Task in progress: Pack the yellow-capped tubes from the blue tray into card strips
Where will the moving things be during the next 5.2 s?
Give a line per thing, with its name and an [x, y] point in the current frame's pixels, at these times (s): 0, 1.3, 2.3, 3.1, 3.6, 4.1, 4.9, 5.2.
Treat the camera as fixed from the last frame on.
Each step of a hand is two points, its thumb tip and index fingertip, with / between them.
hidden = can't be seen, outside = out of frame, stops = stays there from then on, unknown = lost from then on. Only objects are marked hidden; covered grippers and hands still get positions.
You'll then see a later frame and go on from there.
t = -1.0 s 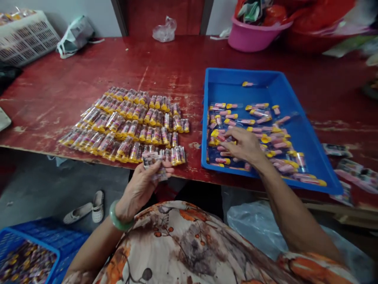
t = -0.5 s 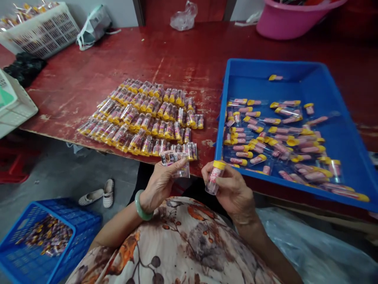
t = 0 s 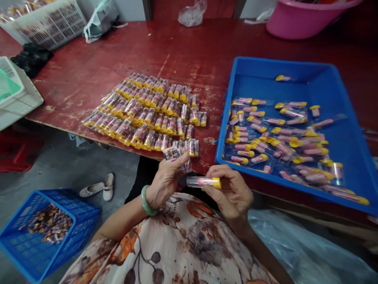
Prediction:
stack of printed card sleeves: [176, 156] [175, 159] [182, 165] [165, 161] [159, 152] [153, 144] [178, 152] [177, 155]
yellow-capped pink tube: [202, 182] [189, 166] [196, 168] [177, 164] hidden hidden hidden hidden
left hand: [191, 154]/[186, 154] [191, 162]/[189, 161] [201, 170]/[198, 171] [178, 161]/[179, 165] unknown
right hand: [206, 185]/[212, 178] [190, 180]/[195, 170] [204, 182]/[202, 182] [190, 182]/[186, 184] [238, 153]/[238, 156] unknown

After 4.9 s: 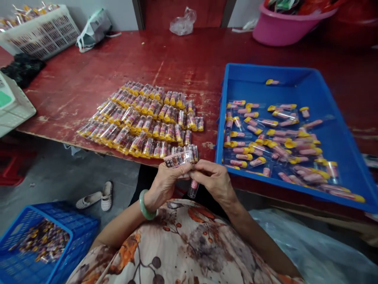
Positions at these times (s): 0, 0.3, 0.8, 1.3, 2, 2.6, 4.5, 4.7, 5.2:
stack of printed card sleeves: [178, 160] [177, 164] [178, 164] [177, 171] [180, 174] [183, 177] [162, 166] [170, 167] [170, 167]
yellow-capped pink tube: [194, 186] [198, 183] [213, 181] [197, 178] [197, 175] [201, 176] hidden hidden hidden
left hand: [192, 164]/[189, 159] [188, 162]/[184, 160] [188, 161]/[186, 158] [195, 168]/[190, 166] [200, 176]/[197, 171] [202, 179]/[200, 176] [173, 165]/[169, 159] [183, 168]/[177, 162] [184, 169]/[181, 165]
right hand: [188, 172]/[189, 176] [199, 169]/[197, 171] [221, 188]/[223, 181] [193, 190]/[204, 186] [205, 186]/[202, 184] [209, 187]/[205, 185] unknown

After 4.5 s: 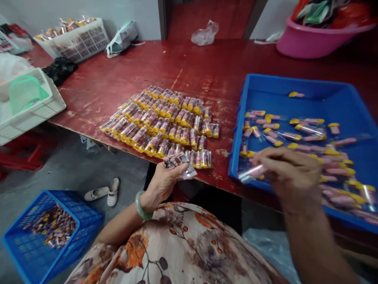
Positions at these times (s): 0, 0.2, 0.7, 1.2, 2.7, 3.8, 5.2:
stack of printed card sleeves: [180, 165] [187, 167] [186, 167] [188, 167] [191, 169] [189, 171] [196, 176]
yellow-capped pink tube: hidden [211, 193] [203, 193] [215, 198] [227, 193] [215, 190] [210, 182]
left hand: [191, 165]/[186, 160] [200, 170]/[194, 163] [201, 171]/[197, 167] [204, 172]/[200, 169] [207, 170]/[203, 170] [208, 177]/[203, 175] [215, 186]/[210, 183]

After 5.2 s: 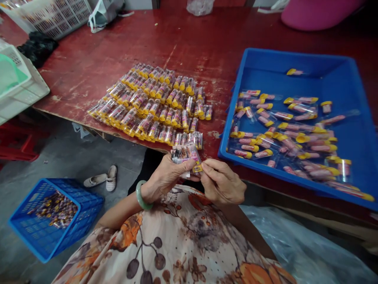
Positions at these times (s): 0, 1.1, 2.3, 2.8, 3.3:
stack of printed card sleeves: [182, 154] [183, 158] [115, 82] [140, 111] [182, 130]
left hand: [198, 161]/[196, 160] [200, 166]/[197, 163] [122, 88]/[114, 88] [149, 102]/[145, 103] [194, 130]/[188, 126]
right hand: [202, 170]/[198, 166] [200, 176]/[201, 149] [218, 166]/[217, 157] [250, 98]/[253, 94] [258, 105]/[266, 102]

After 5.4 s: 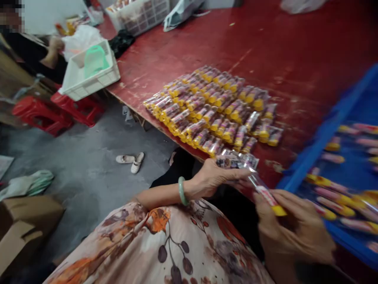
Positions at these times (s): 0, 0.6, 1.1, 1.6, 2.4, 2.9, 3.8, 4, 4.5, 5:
stack of printed card sleeves: [234, 163] [220, 155] [223, 162] [224, 161] [231, 173] [233, 175] [243, 189] [242, 184] [243, 187] [244, 188]
yellow-capped pink tube: hidden [250, 183] [257, 188] [265, 199] [272, 204] [265, 199] [271, 200] [267, 200] [270, 199] [271, 200]
left hand: [258, 173]/[249, 171] [237, 155]/[231, 155] [246, 167]/[237, 166] [246, 165]/[237, 168] [259, 185]/[248, 186] [259, 186]/[249, 188] [272, 209]/[258, 212] [270, 203]/[257, 202] [279, 212]/[262, 210] [282, 212]/[266, 214]

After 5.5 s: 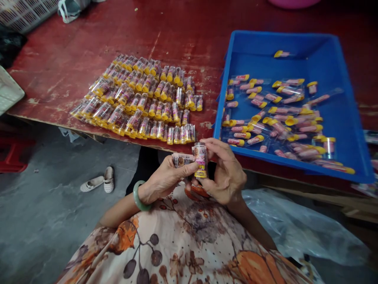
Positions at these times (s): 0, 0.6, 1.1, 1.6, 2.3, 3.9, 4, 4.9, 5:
stack of printed card sleeves: [182, 160] [181, 159] [178, 160] [103, 119] [103, 105] hidden hidden [211, 143] [209, 141]
yellow-capped pink tube: [201, 160] [198, 161] [194, 159] [121, 116] hidden hidden hidden hidden hidden
yellow-capped pink tube: hidden hidden hidden hidden hidden [266, 174] [269, 175] [230, 168] [225, 165]
left hand: [203, 166]/[202, 170] [200, 164]/[199, 171] [199, 167]/[194, 172] [130, 120]/[127, 127] [121, 115]/[116, 113] unknown
right hand: [201, 174]/[208, 145] [202, 176]/[206, 146] [197, 172]/[199, 148] [205, 158]/[207, 146] [271, 113]/[264, 111] [247, 174]/[258, 166] [253, 177]/[259, 169] [219, 166]/[231, 160] [215, 162]/[226, 156]

